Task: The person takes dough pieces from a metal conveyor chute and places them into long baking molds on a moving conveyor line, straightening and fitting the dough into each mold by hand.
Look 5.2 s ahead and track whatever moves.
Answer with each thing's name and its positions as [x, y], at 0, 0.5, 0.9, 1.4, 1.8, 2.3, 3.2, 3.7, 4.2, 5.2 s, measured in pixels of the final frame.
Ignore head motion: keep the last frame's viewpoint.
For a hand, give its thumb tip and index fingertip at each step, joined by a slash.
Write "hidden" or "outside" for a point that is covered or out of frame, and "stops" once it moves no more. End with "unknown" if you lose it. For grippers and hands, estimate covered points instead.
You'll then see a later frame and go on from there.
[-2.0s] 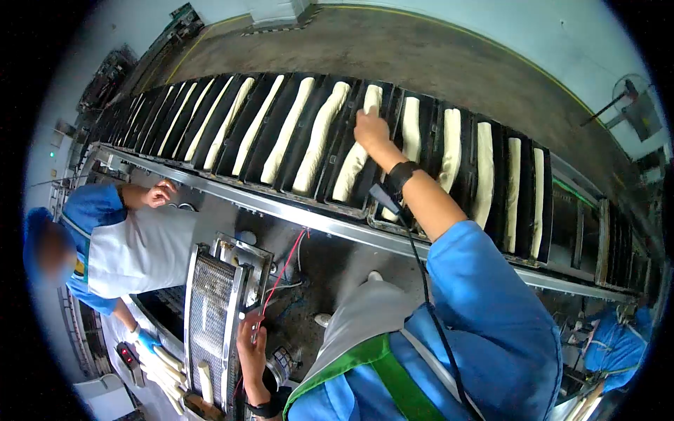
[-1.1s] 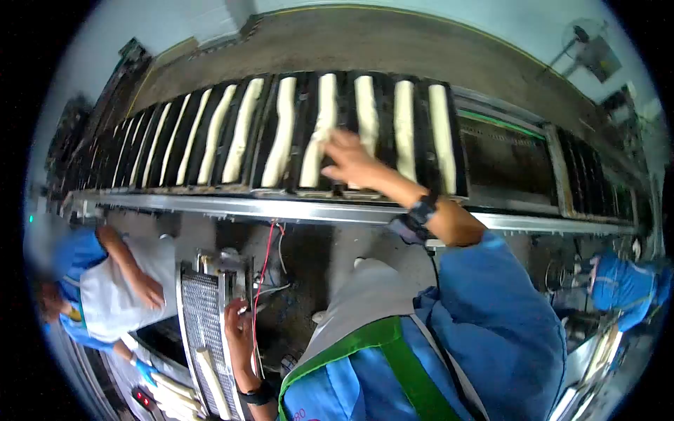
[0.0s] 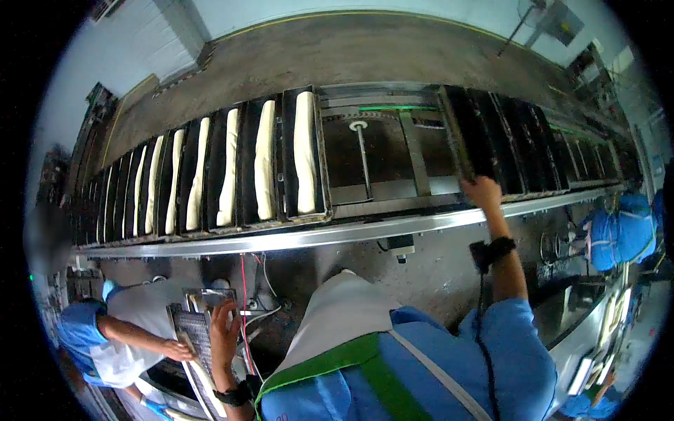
black five-slot baking mold: [505, 142] [411, 146] [404, 154] [395, 148] [393, 140] [385, 152] [360, 159] stops
long dough log: hidden outside outside outside [262, 418] outside [513, 97] [455, 152] [439, 152] [429, 165]
long dough log: hidden hidden hidden hidden hidden hidden hidden hidden outside [265, 388]
left hand: [237, 320]/[235, 308] [281, 329]/[277, 320] [291, 354]/[284, 346] outside outside outside [515, 94]/[496, 74] [449, 177]/[433, 175] [446, 185]/[436, 173] outside/[264, 410]
right hand: [461, 183]/[476, 186] [473, 169]/[482, 152] [487, 171]/[497, 164] [489, 181]/[494, 171] [470, 207]/[476, 194] [479, 223]/[481, 206] [471, 220]/[466, 207] [475, 196]/[471, 185] [433, 139]/[424, 126] [437, 203]/[425, 187]

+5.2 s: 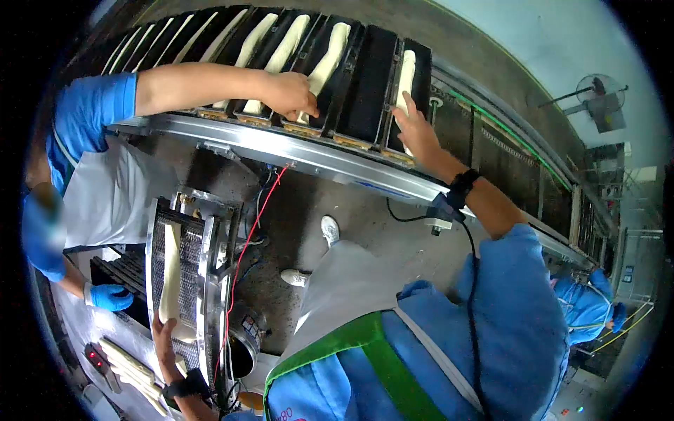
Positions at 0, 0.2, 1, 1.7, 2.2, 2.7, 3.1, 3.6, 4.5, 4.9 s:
long dough log: [170, 274] [152, 249] [391, 74] [379, 78] [380, 74] [365, 93] [373, 85] stops
black five-slot baking mold: hidden hidden [562, 169] [562, 169] [562, 169] [562, 169] [562, 169] [562, 169] [535, 163] [504, 153]
left hand: [174, 323]/[167, 308] [143, 282]/[138, 256] [365, 117]/[372, 103] [409, 143]/[411, 136] [388, 131]/[384, 126] [370, 139]/[365, 138] [367, 149]/[364, 140] [313, 117]/[324, 101] [275, 195]/[280, 174] [225, 309]/[219, 290]
right hand: [404, 138]/[395, 116] [404, 144]/[406, 133] [433, 129]/[428, 122] [406, 56]/[411, 46] [397, 58]/[394, 49] [376, 45]/[381, 43] [418, 74]/[420, 63] [475, 165]/[477, 153] [471, 166]/[478, 183] [415, 162]/[433, 165]

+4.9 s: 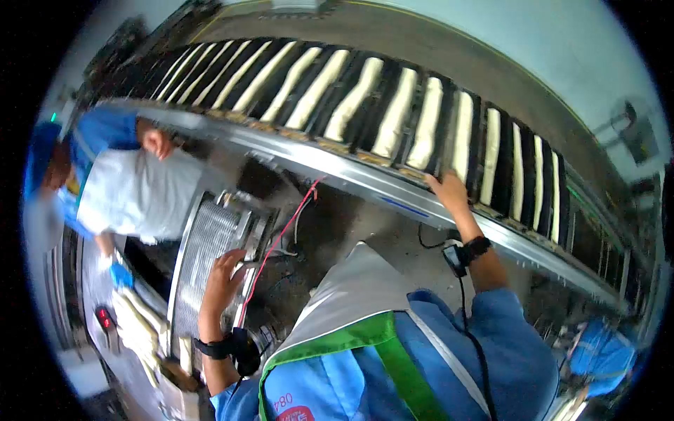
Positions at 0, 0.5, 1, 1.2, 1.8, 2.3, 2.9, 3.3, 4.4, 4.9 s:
black five-slot baking mold: [511, 168] [502, 176] [482, 162] [481, 166] [502, 168] stops
long dough log: [186, 354] [186, 354] [186, 336] [189, 327] [146, 323] [169, 286] [343, 306] [584, 322] [593, 345] [604, 355]
left hand: [242, 273]/[242, 255] [217, 342]/[206, 334] [187, 366]/[178, 359] [186, 362]/[181, 359] [150, 333]/[146, 324] [150, 330]/[143, 313] [248, 316]/[246, 302] [331, 331]/[334, 325] [513, 309]/[511, 303] [524, 306]/[523, 302]
right hand: [426, 176]/[445, 182] [422, 179]/[447, 175] [425, 178]/[448, 174] [421, 184]/[447, 172] [254, 257]/[235, 233] [215, 254]/[208, 238] [359, 315]/[360, 289] [580, 326]/[587, 315] [587, 347]/[591, 344] [602, 357]/[601, 357]

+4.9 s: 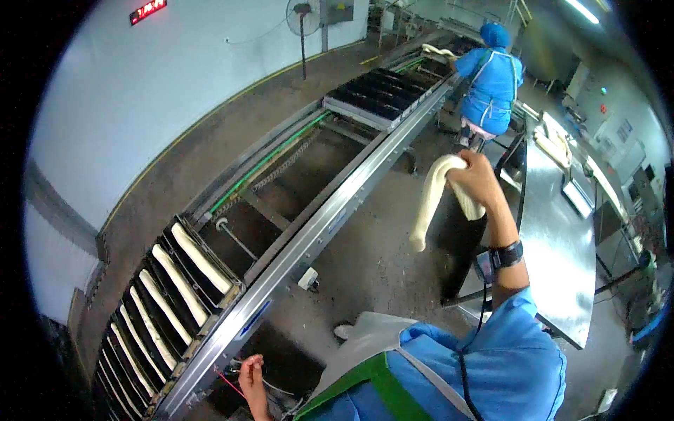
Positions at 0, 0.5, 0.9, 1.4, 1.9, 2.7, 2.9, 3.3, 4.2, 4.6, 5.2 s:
long dough log: [442, 172] [393, 60] [357, 107] [135, 345] stops
black five-slot baking mold: [377, 97] [377, 97] [377, 97] [389, 101] [370, 107] [325, 137] [296, 165] [191, 285] [169, 329] [170, 320] [177, 314]
long dough log: hidden hidden hidden hidden hidden outside outside outside outside outside [97, 307]
left hand: [257, 365]/[258, 360] [276, 330]/[278, 327] [298, 307]/[298, 306] [327, 278]/[324, 265] [337, 274]/[330, 269] [315, 361]/[311, 357] [312, 357]/[307, 354] [329, 407]/[322, 405] outside outside [94, 333]/[100, 319]
right hand: [451, 172]/[454, 167] [400, 54]/[408, 52] [375, 114]/[380, 102] [377, 144]/[380, 134] [356, 158]/[363, 147] [321, 171]/[332, 165] [294, 209]/[309, 203] [247, 286]/[231, 275] [232, 324]/[218, 314] [234, 321]/[221, 311] [244, 314]/[232, 308]

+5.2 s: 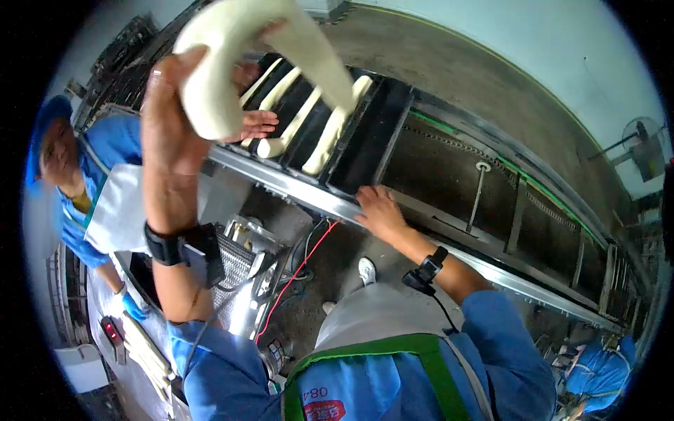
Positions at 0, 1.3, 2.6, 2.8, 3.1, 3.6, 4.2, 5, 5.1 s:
black five-slot baking mold: [316, 121] [236, 98] stops
long dough log: [247, 37] [352, 118] [281, 103] stops
black five-slot baking mold: [621, 289] [621, 289] [621, 289] [621, 289] [621, 289] [621, 289] [553, 281] [467, 258] [427, 283]
long dough log: hidden hidden [201, 368] [203, 361] [209, 351] [208, 337] [212, 316] [180, 345] [181, 351]
left hand: [187, 64]/[229, 53] [346, 135]/[347, 124] [207, 386]/[195, 385] [203, 383]/[195, 379] [203, 379]/[197, 375] [208, 374]/[197, 365] [207, 355]/[203, 349] [182, 356]/[180, 339] [184, 361]/[183, 346]
right hand: [359, 217]/[361, 200] [338, 193]/[332, 180] [304, 262]/[297, 246] [316, 272]/[310, 256] [334, 276]/[332, 256] [377, 287]/[379, 269] [500, 255]/[515, 248] [390, 222]/[394, 202] [307, 277]/[292, 240]

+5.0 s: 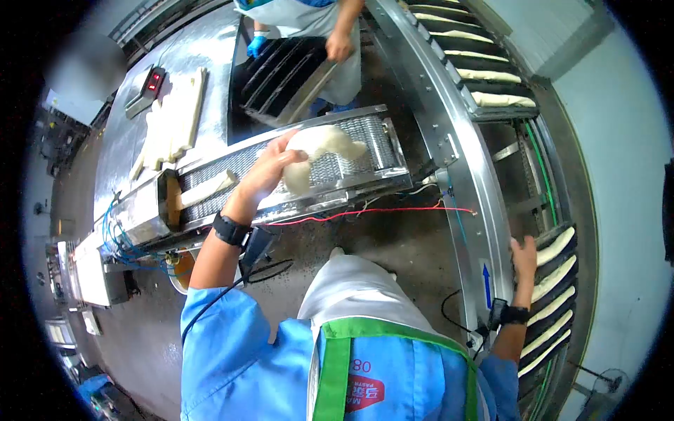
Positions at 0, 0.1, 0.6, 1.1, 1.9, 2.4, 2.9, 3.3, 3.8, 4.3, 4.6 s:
black five-slot baking mold: [548, 298] [545, 286] [552, 248] [553, 310] [543, 391] stops
long dough log: [319, 145] [327, 151] [299, 187] [238, 156] [425, 211] [580, 302] [556, 284] [556, 318] stops
long dough log: [206, 189] [206, 189] [206, 189] [206, 189] [290, 156] [324, 146] [441, 106] [634, 347] [561, 316] [571, 326] [565, 322]
black five-slot baking mold: [286, 79] [286, 79] [286, 79] [286, 79] [286, 79] [286, 79] [286, 79] [552, 250] [556, 275] [565, 293] [567, 306]
left hand: [303, 156]/[315, 142] [315, 161]/[325, 149] [256, 201]/[250, 166] [186, 182]/[192, 167] [273, 174]/[270, 149] [299, 153]/[309, 145] [484, 149]/[472, 106] [633, 290]/[636, 275] [541, 312]/[541, 300] [553, 303]/[569, 294] [529, 322]/[528, 312]
right hand: [511, 240]/[523, 232] [466, 217]/[488, 187] [503, 172]/[508, 182] [525, 273]/[526, 271] [428, 234]/[426, 208] [594, 312]/[590, 298] [571, 281]/[567, 278] [529, 291]/[544, 284] [522, 339]/[533, 328] [527, 345]/[536, 335] [513, 353]/[510, 352]

